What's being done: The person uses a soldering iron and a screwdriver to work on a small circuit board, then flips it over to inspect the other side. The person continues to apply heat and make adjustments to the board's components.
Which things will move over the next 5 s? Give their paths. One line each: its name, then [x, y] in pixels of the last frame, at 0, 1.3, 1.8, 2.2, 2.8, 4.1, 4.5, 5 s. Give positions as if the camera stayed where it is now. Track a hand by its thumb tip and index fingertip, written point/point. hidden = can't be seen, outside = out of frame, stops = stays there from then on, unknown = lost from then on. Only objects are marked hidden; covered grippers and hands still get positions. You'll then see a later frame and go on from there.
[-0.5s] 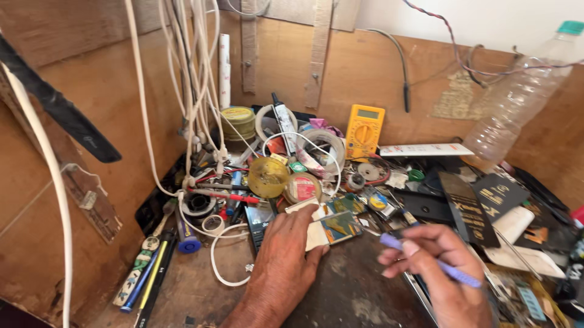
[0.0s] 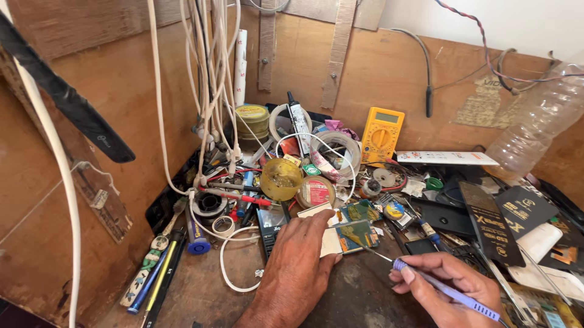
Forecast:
right hand: [409, 274]/[405, 261] [396, 283]/[397, 267] [396, 281]/[395, 268] [397, 282]/[396, 268] [400, 283]/[396, 264] [393, 279]/[394, 265] stops

